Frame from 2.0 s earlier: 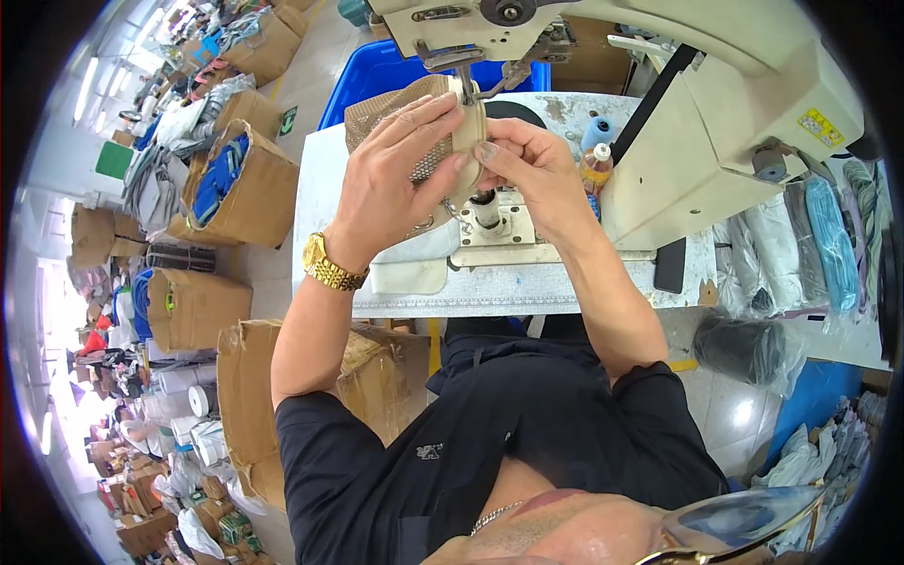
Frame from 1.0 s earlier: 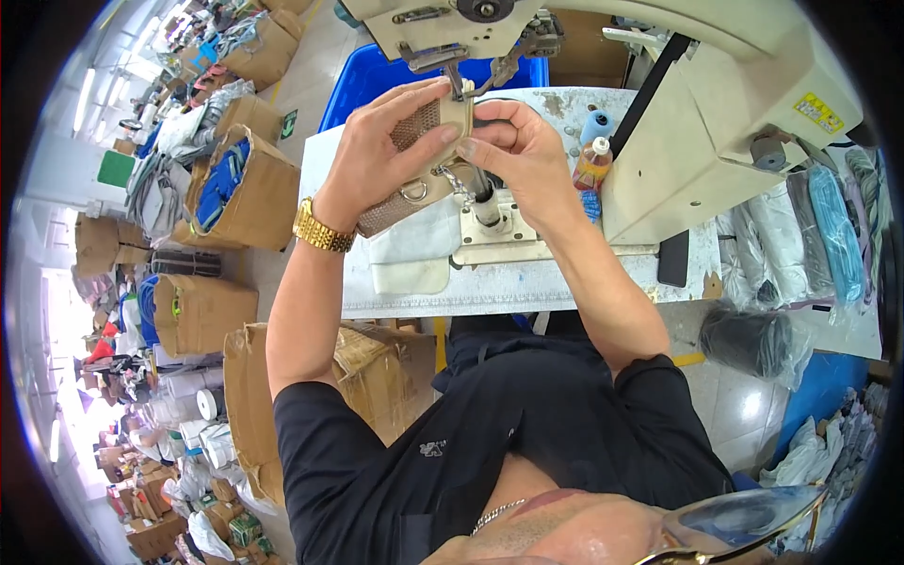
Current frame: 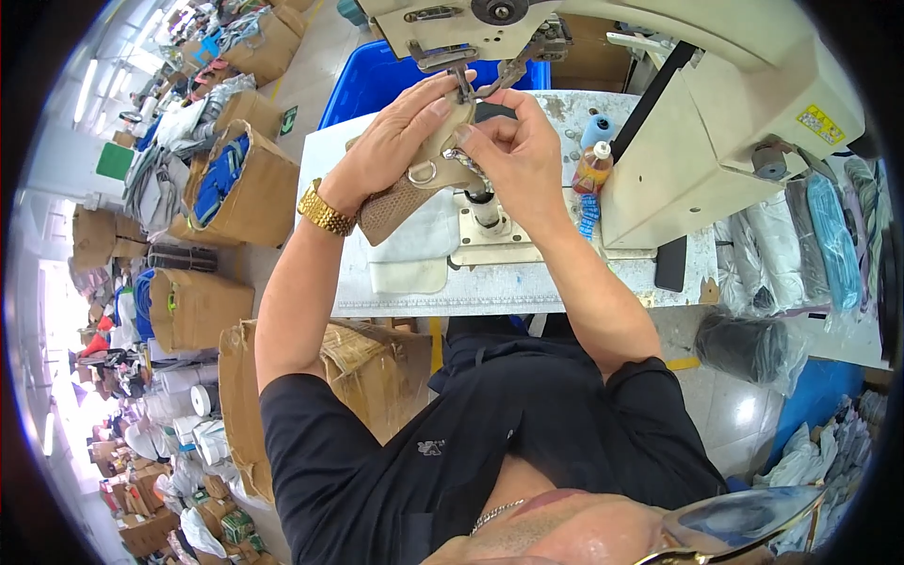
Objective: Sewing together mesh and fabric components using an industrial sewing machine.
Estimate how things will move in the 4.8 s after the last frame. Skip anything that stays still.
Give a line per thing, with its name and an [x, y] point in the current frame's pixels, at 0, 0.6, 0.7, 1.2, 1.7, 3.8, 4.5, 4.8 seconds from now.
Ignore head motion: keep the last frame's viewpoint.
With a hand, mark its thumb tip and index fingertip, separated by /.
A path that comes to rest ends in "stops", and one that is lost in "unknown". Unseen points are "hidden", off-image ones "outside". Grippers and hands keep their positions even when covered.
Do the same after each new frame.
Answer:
beige mesh and fabric zipper pouch: [424, 169] [441, 187] [447, 188] [471, 198] [481, 190] [445, 169] [451, 165] [450, 172]
left hand: [444, 107]/[463, 81] [448, 107]/[456, 86] [446, 107]/[448, 87] [503, 179]/[444, 93] [513, 166]/[445, 87] [491, 135]/[489, 83] [491, 129]/[483, 82] [455, 146]/[452, 114]
right hand: [462, 135]/[483, 100] [471, 120]/[481, 101] [472, 118]/[479, 100] [491, 131]/[481, 121] [494, 107]/[487, 104] unknown

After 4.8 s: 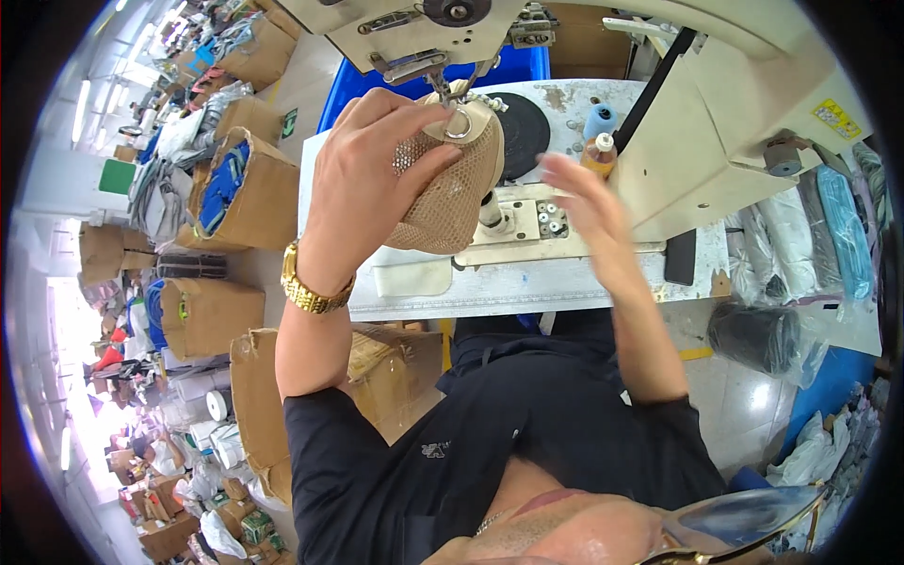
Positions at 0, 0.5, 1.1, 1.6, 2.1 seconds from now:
left hand: [449, 150]/[444, 116] [400, 136]/[424, 124] [450, 145]/[422, 128] [434, 124]/[419, 113] [434, 122]/[425, 101]
right hand: [565, 200]/[554, 160] [495, 110]/[463, 116] [462, 148]/[450, 127] [472, 123]/[468, 120] [472, 122]/[467, 120]

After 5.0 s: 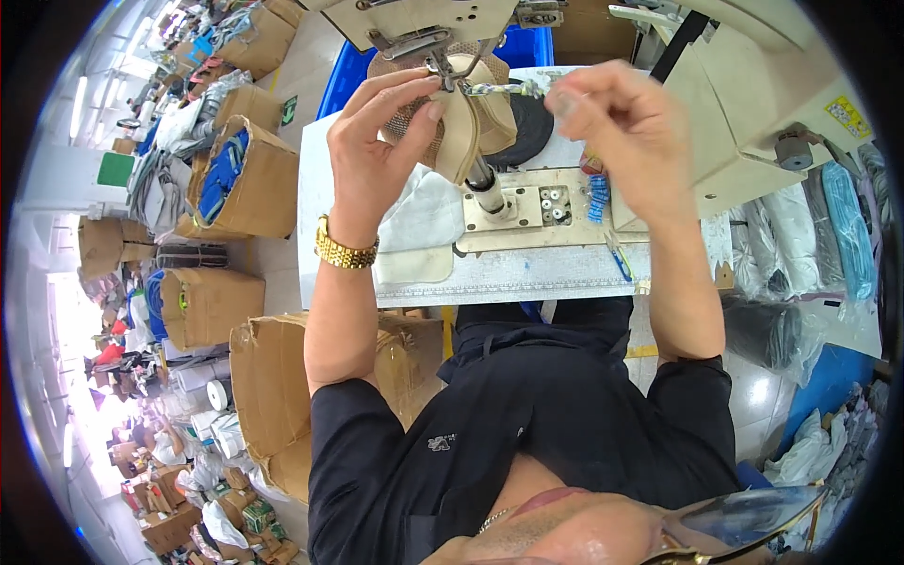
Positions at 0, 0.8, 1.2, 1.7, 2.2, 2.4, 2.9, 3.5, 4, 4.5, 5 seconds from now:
beige mesh and fabric zipper pouch: [449, 116] [449, 122] [453, 112] [454, 110] [455, 105] [455, 107] [445, 111] [435, 132] [408, 128] [407, 152] [406, 151]
left hand: [435, 107]/[432, 83] [433, 112]/[433, 86] [437, 116]/[434, 87] [440, 116]/[432, 83] [443, 103]/[435, 76] [440, 101]/[433, 76] [439, 97]/[432, 78] [435, 98]/[421, 80] [435, 126]/[438, 98] [425, 124]/[437, 86] [433, 128]/[437, 90]
right hand: [545, 98]/[546, 110] [467, 87]/[498, 101] [432, 163]/[447, 168] [433, 166]/[432, 156] [435, 154]/[430, 147] [436, 153]/[430, 145] [441, 141]/[439, 136] [456, 125]/[447, 128] [450, 153]/[447, 126] [456, 169]/[449, 124] [456, 168]/[448, 121]

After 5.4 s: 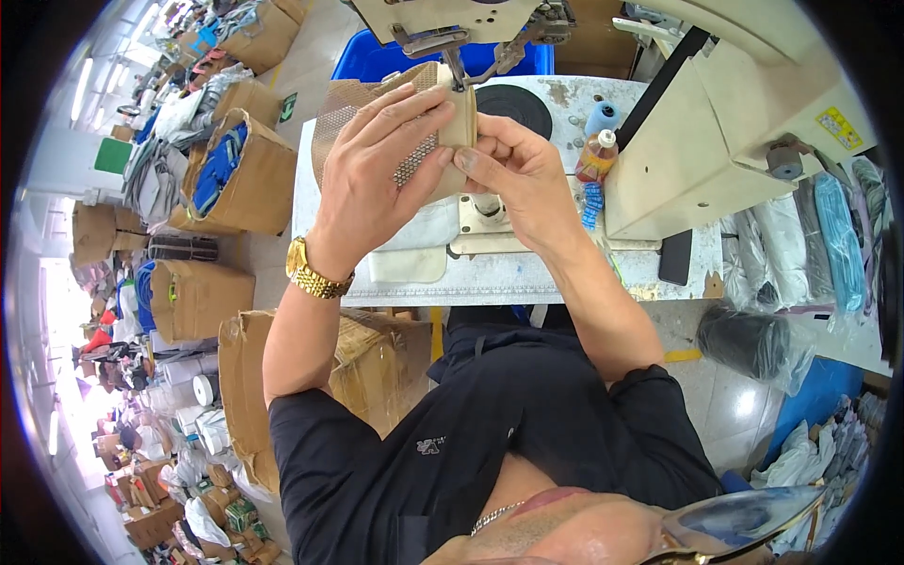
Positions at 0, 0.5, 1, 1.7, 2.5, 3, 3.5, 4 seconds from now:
beige mesh and fabric zipper pouch: [412, 138] [412, 135] [417, 138] [415, 147] [418, 155] [420, 162] [435, 176] [455, 186]
left hand: [443, 151]/[445, 109] [445, 127]/[446, 86] [445, 144]/[447, 96] [444, 115]/[443, 71] [441, 99]/[439, 73] [437, 87]/[459, 61] [434, 87]/[447, 68] [482, 144]/[442, 71]
right hand: [461, 155]/[450, 121] [466, 141]/[452, 120] [467, 135]/[453, 120] [462, 124]/[467, 104] [456, 120]/[475, 82] [460, 109]/[477, 75] [468, 98]/[473, 79] [490, 115]/[478, 113]

